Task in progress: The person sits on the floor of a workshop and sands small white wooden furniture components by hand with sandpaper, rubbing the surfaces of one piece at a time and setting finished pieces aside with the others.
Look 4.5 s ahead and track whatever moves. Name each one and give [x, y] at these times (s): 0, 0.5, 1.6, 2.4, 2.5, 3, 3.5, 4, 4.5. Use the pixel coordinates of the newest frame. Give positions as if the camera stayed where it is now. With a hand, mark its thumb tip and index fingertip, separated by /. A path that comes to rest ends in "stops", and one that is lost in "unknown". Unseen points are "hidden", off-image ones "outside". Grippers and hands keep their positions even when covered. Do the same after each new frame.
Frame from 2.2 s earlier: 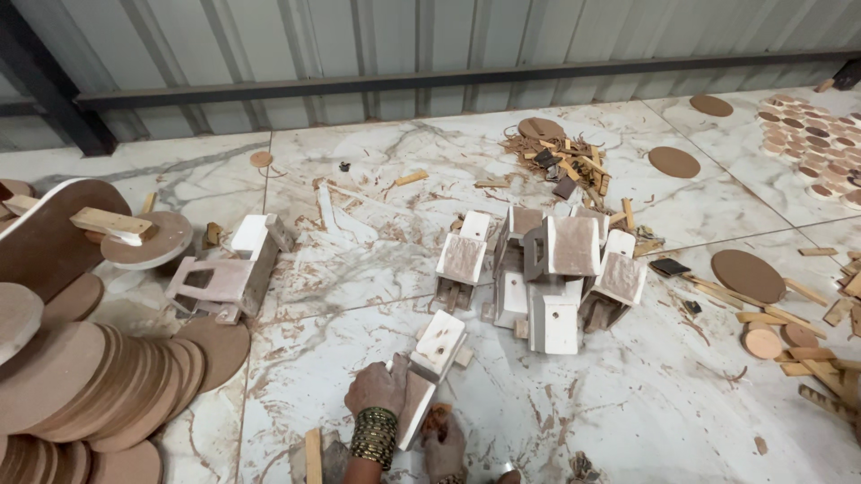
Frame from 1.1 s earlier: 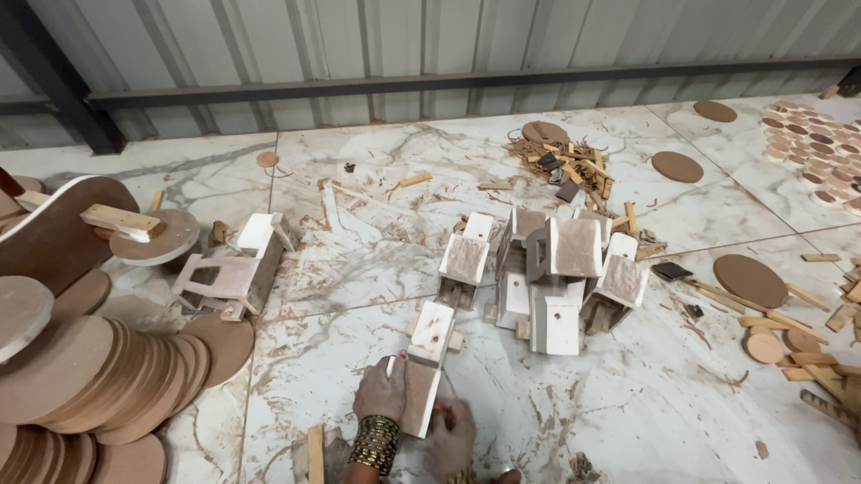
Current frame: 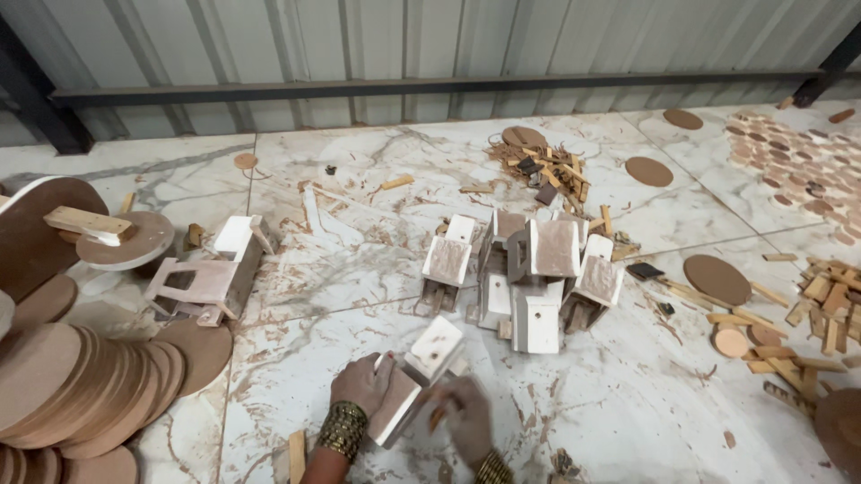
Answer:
white and brown wooden toy vehicle body: [414, 378] [421, 380] [418, 385] [409, 381] [406, 385] [409, 398] [401, 393] [388, 403] [413, 410]
small brown piece of sandpaper: [439, 411] hidden hidden [416, 333] [414, 341] [420, 371] [409, 382] [391, 380] [444, 349]
left hand: [391, 355]/[382, 364] [406, 356]/[395, 362] [381, 341]/[360, 359] [377, 330]/[361, 342] [376, 334]/[361, 344] [377, 336]/[375, 344] [373, 355]/[378, 356] [360, 388]/[372, 394] [398, 409]/[402, 406]
right hand: [444, 399]/[439, 393] [430, 346]/[427, 342] [442, 384]/[436, 358] [412, 337]/[415, 332] [421, 344]/[419, 340] [428, 385]/[427, 371] [429, 395]/[418, 377] [411, 376]/[406, 377] [450, 352]/[435, 358]

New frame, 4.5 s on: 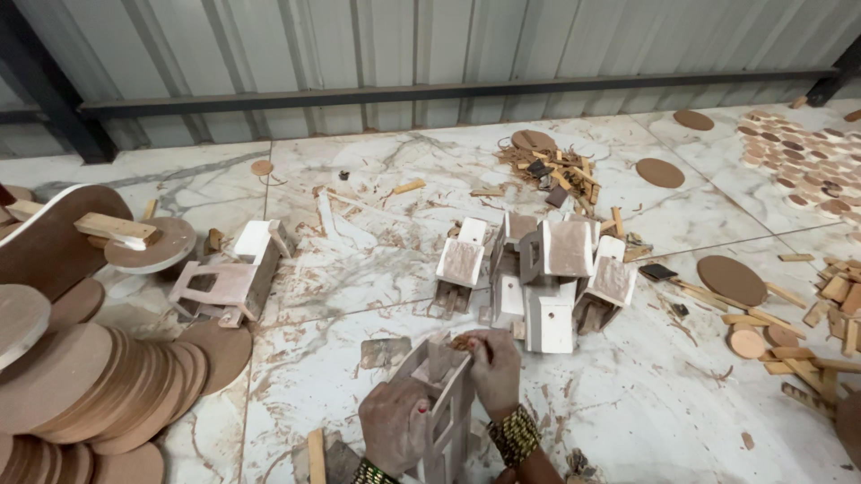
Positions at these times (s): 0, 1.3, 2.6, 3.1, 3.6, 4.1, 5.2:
white and brown wooden toy vehicle body: [436, 401] [422, 389] [422, 384] [427, 387] [443, 375] [458, 379] [460, 379]
small brown piece of sandpaper: [463, 344] [442, 382] [435, 358] [461, 357] [466, 308] [463, 306] [490, 365]
left hand: [422, 399]/[424, 398] [409, 381]/[409, 377] [407, 370]/[402, 372] [405, 369]/[401, 371] [440, 377]/[434, 379] [460, 386]/[449, 390] [425, 329]/[397, 331]
right hand: [469, 347]/[455, 352] [453, 370]/[448, 361] [443, 350]/[441, 344] [454, 359]/[448, 353] [472, 314]/[467, 307] [476, 316]/[468, 314] [510, 360]/[503, 359]

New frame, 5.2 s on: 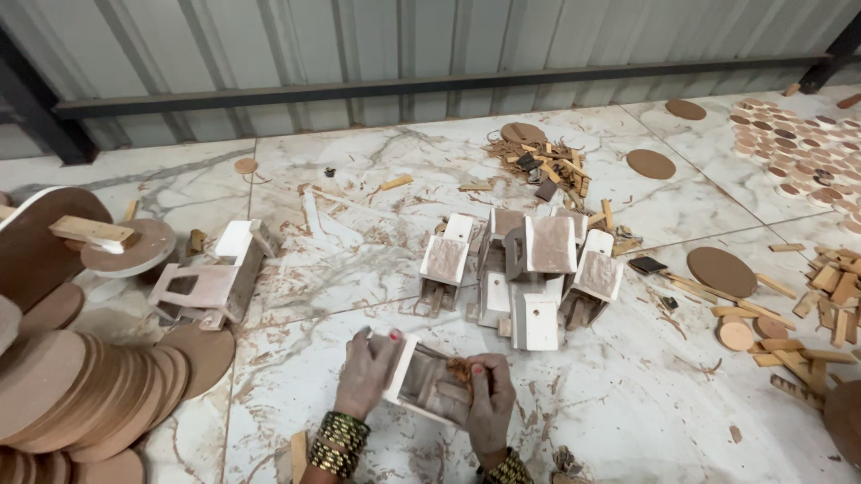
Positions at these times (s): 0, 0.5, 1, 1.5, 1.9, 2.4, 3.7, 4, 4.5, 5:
white and brown wooden toy vehicle body: [430, 383] [399, 403] [386, 389] [389, 385] [387, 388] [389, 380] [387, 368] [389, 364] [389, 367] [385, 361]
small brown piece of sandpaper: [460, 368] [452, 389] [434, 402] [428, 375] [427, 381] [424, 351] hidden hidden hidden [436, 372]
left hand: [395, 333]/[369, 334] [355, 365]/[366, 377] [354, 392]/[360, 395] [361, 381]/[368, 393] [370, 393]/[366, 391] [361, 389]/[360, 398] [359, 380]/[359, 383] [362, 377]/[360, 384] [364, 379]/[364, 385] [396, 353]/[390, 345]
right hand: [480, 364]/[473, 362] [461, 384]/[459, 373] [443, 398]/[441, 391] [424, 380]/[413, 370] [427, 378]/[416, 374] [422, 348]/[414, 343] [420, 310]/[410, 296] [423, 339]/[417, 332] [412, 343]/[407, 342] [440, 369]/[434, 360]

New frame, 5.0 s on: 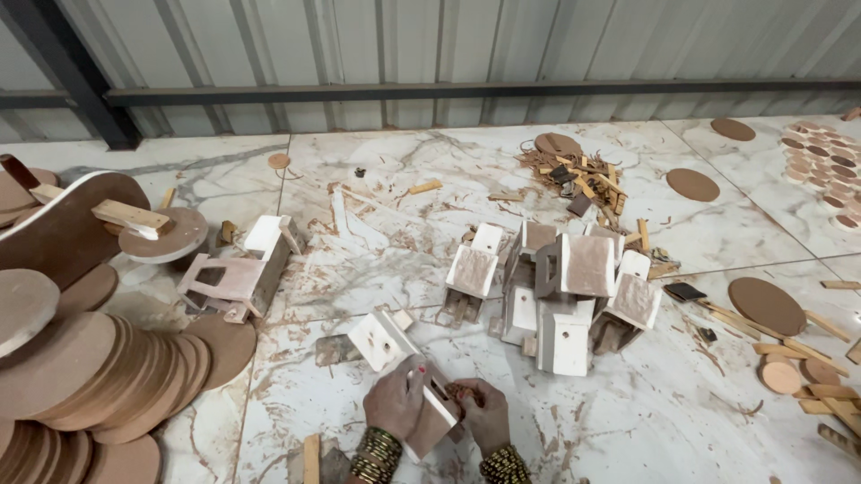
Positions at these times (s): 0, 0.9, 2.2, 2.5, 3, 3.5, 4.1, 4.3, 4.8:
white and brown wooden toy vehicle body: [406, 378] [397, 385] [397, 415] [409, 416] [408, 411] [421, 402] [422, 393] [421, 389] [417, 384]
small brown piece of sandpaper: [457, 394] [412, 381] hidden hidden [462, 373] [460, 382] [473, 358] [461, 362] [451, 380]
left hand: [419, 371]/[412, 361] [399, 372]/[401, 380] [429, 370]/[423, 360] [439, 405]/[397, 370] [455, 418]/[400, 374] [456, 412]/[399, 375] [442, 417]/[396, 368] [439, 413]/[393, 367] [436, 405]/[390, 361]
right hand: [462, 391]/[456, 381] [420, 370]/[413, 366] [442, 402]/[429, 381] [463, 364]/[457, 352] [459, 385]/[453, 385] [464, 397]/[453, 383] [482, 364]/[481, 359] [466, 369]/[463, 363] [450, 384]/[449, 381]

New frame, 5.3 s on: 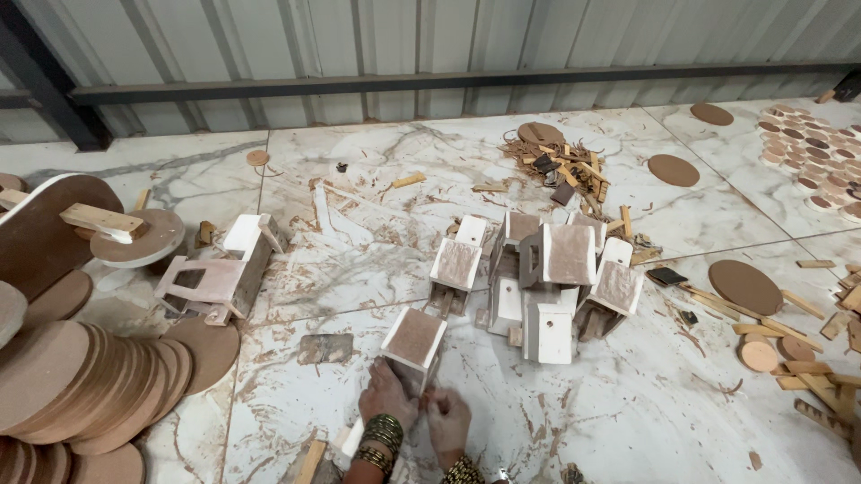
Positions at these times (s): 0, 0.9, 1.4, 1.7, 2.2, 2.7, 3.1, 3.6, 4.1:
white and brown wooden toy vehicle body: [401, 376] [403, 381] [328, 352] [325, 347] [325, 354] [323, 373] stops
white and brown wooden toy vehicle body: [457, 266] [457, 266] [457, 266] [453, 251] [427, 336] [434, 382] [426, 370] stops
small brown piece of sandpaper: [429, 399] [455, 351] [470, 309] hidden hidden hidden hidden [410, 404] [448, 362]
left hand: [419, 396]/[373, 353] [428, 399]/[377, 358] [361, 353]/[313, 341] [355, 345]/[297, 330] [356, 359]/[291, 334] [441, 462]/[407, 372] [429, 441]/[412, 370] [431, 445]/[406, 374] [442, 453]/[419, 373]
right hand: [429, 385]/[428, 385] [454, 346]/[454, 344] [470, 308]/[466, 309] [436, 289]/[439, 237] [421, 387]/[411, 329] [453, 461]/[433, 419] [426, 416]/[416, 396] [415, 397]/[415, 389] [456, 361]/[457, 359]

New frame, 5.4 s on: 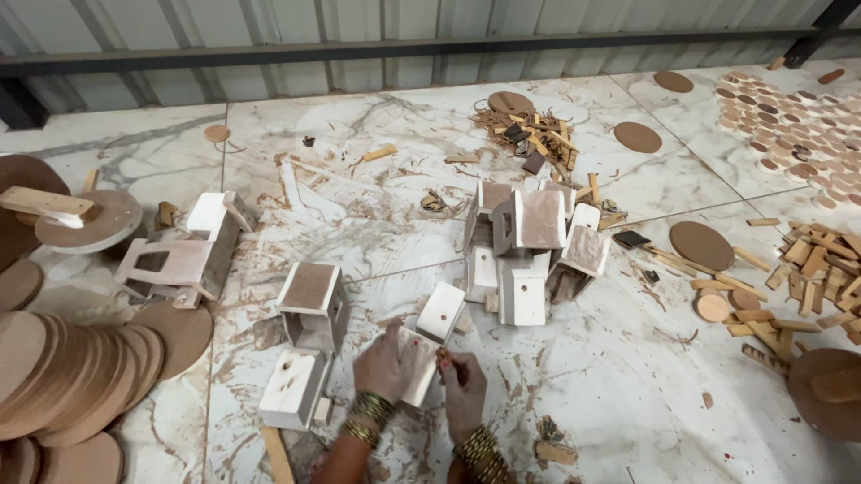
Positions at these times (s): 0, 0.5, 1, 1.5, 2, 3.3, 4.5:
white and brown wooden toy vehicle body: [426, 344] [413, 367] [419, 366] [418, 366] [421, 359] stops
small brown piece of sandpaper: [443, 359] [447, 351] [426, 351] [415, 346] hidden [456, 327] [474, 321]
left hand: [412, 344]/[393, 321] [402, 338]/[389, 329] [400, 327]/[389, 338] [392, 327]/[387, 333] [395, 329]/[389, 333] [394, 329]/[377, 348] [400, 334]/[377, 350]
right hand: [443, 364]/[440, 363] [456, 359]/[454, 351] [435, 346]/[429, 345] [414, 338]/[409, 337] [417, 345]/[413, 340] [458, 341]/[451, 330] [481, 316]/[482, 310]

